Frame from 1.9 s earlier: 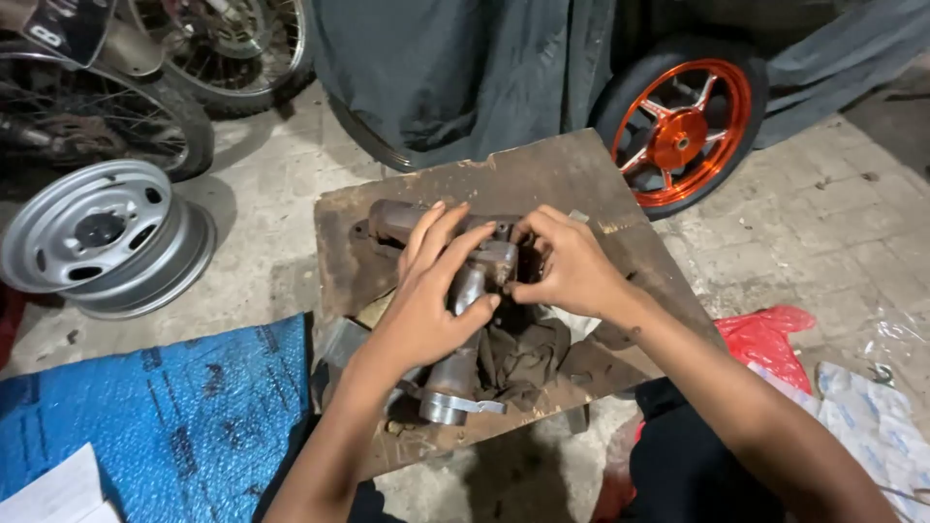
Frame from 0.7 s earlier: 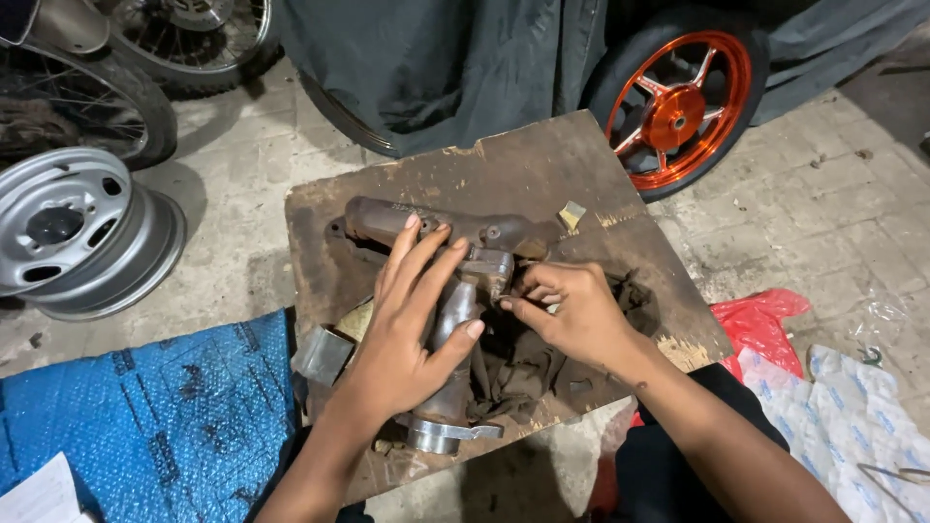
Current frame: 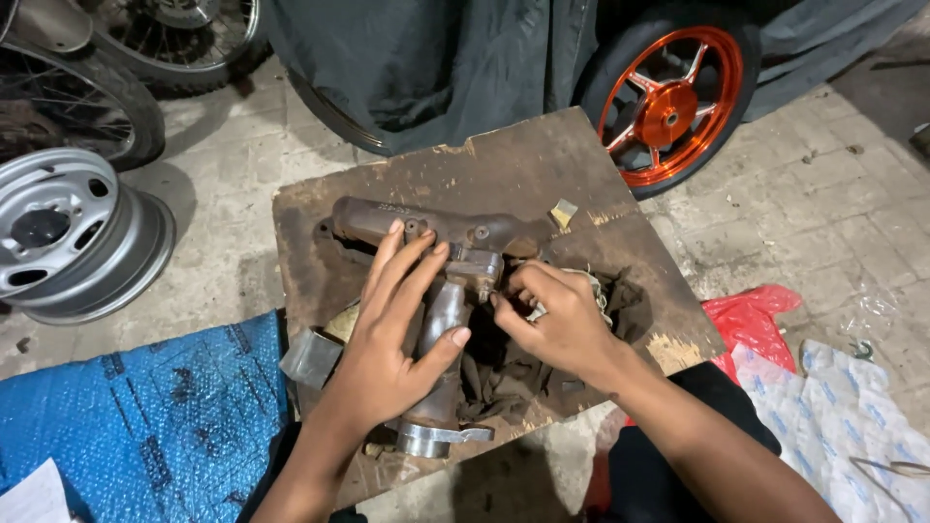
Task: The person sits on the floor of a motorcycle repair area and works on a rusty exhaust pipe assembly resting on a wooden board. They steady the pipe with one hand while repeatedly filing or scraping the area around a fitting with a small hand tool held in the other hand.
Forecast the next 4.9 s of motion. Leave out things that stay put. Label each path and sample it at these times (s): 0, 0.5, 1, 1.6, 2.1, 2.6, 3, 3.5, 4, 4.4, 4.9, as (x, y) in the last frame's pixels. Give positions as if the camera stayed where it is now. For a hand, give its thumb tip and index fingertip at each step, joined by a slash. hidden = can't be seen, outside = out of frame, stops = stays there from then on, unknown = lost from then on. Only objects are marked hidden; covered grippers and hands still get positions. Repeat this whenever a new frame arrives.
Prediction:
left hand: (466, 333)/(448, 252) (464, 332)/(447, 255) (464, 333)/(447, 253) (467, 334)/(447, 253) (466, 333)/(446, 254) (465, 335)/(447, 254) (462, 334)/(445, 254) (463, 333)/(446, 253) (460, 329)/(441, 252) (458, 328)/(438, 249) (452, 325)/(430, 251)

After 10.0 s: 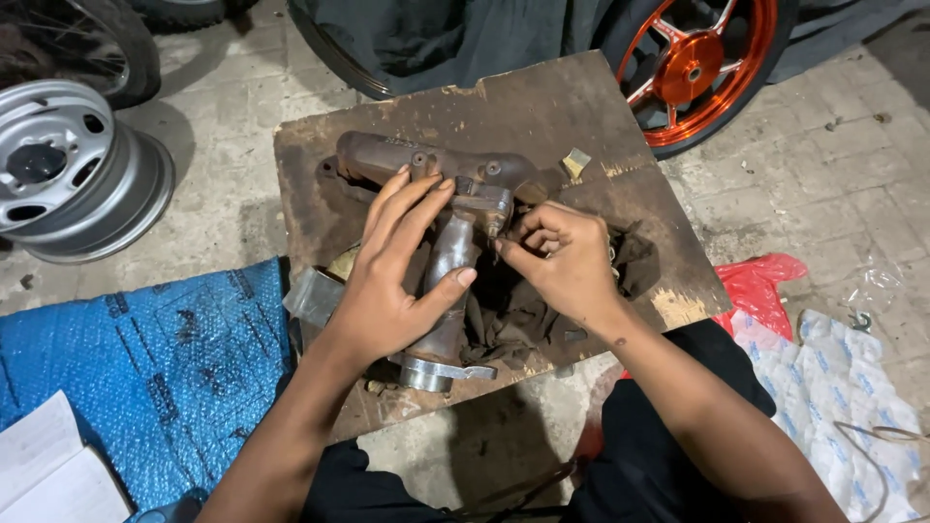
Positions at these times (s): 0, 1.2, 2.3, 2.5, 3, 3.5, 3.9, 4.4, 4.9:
small metal scraping tool: (498, 241) (505, 236) (510, 226) (504, 235) (507, 230) (507, 226) (503, 232) (512, 222) (501, 234)
right hand: (506, 247)/(522, 251) (517, 243)/(518, 237) (517, 236)/(519, 227) (513, 241)/(514, 235) (512, 236)/(515, 228) (516, 232)/(521, 223) (510, 237)/(513, 231) (518, 227)/(523, 222) (507, 239)/(514, 236)

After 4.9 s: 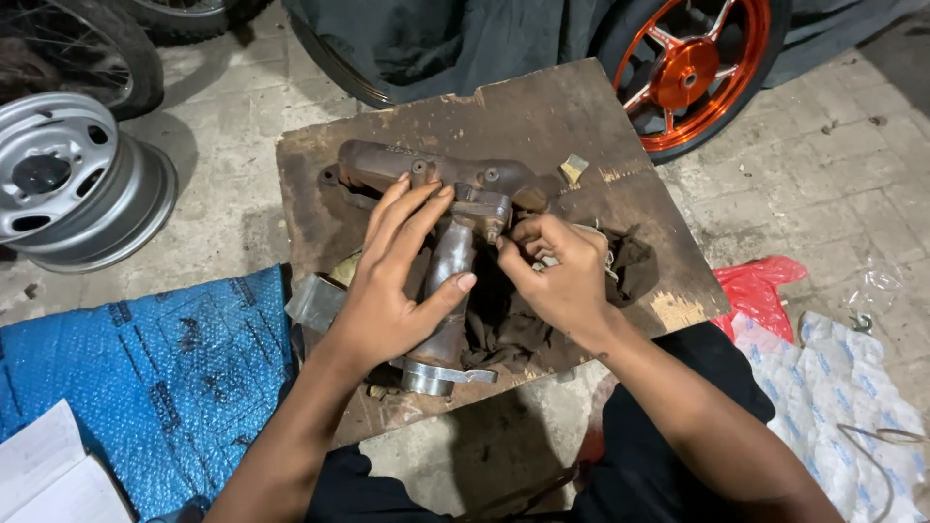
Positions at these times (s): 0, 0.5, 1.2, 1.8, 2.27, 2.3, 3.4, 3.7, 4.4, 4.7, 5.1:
right hand: (507, 243)/(514, 240) (528, 244)/(530, 240) (524, 251)/(518, 242) (518, 240)/(517, 230) (514, 244)/(520, 242) (511, 245)/(518, 243) (514, 253)/(521, 251) (514, 245)/(522, 242) (518, 237)/(519, 230) (518, 235)/(520, 230) (514, 244)/(517, 237)

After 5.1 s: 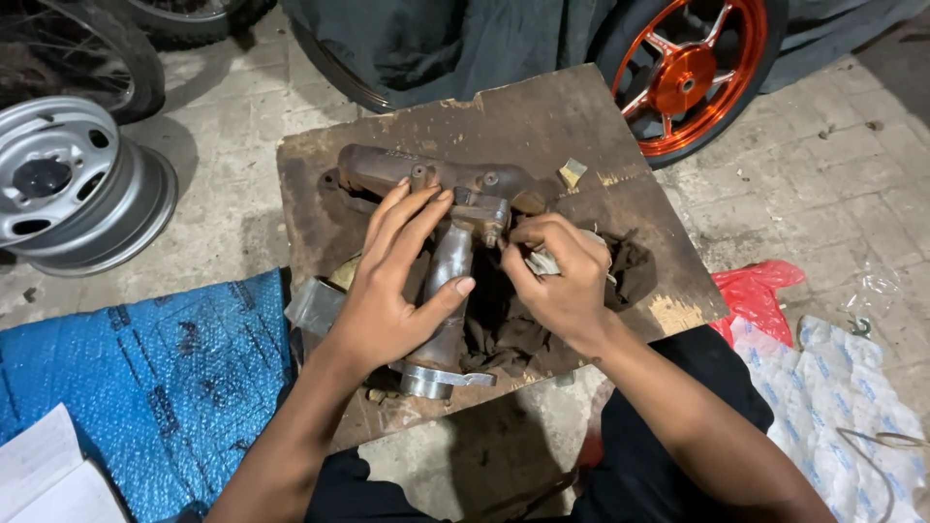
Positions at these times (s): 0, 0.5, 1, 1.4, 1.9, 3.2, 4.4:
right hand: (512, 247)/(515, 240) (515, 241)/(521, 236) (516, 239)/(521, 233) (516, 239)/(524, 237) (515, 245)/(518, 243) (505, 262)/(512, 259) (504, 254)/(512, 258)

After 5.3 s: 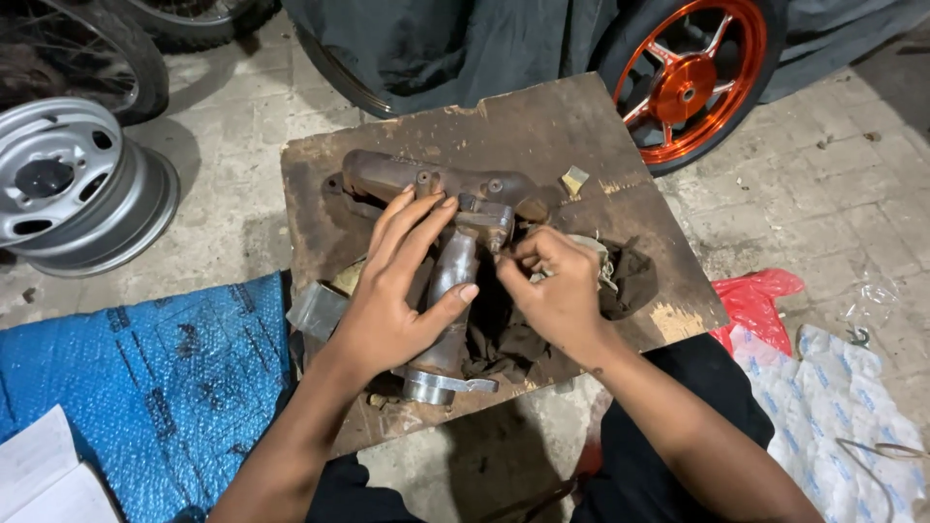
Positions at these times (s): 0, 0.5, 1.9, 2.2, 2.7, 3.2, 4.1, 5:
small metal scraping tool: (500, 254) (508, 249) (549, 343) hidden hidden hidden (464, 382) (500, 325)
dirty brown rag: (507, 346) (507, 346) (507, 346) (516, 320) (514, 311) (504, 308) stops
left hand: (472, 289)/(453, 207) (473, 290)/(454, 208) (471, 294)/(452, 211) (471, 294)/(450, 210) (463, 304)/(448, 213) (442, 302)/(419, 220) (448, 363)/(455, 334) (482, 351)/(496, 327)
right hand: (505, 262)/(517, 268) (519, 253)/(520, 246) (557, 348)/(560, 333) (511, 417)/(511, 406) (482, 395)/(495, 370) (413, 408)/(400, 389) (474, 383)/(457, 406) (509, 335)/(502, 330)

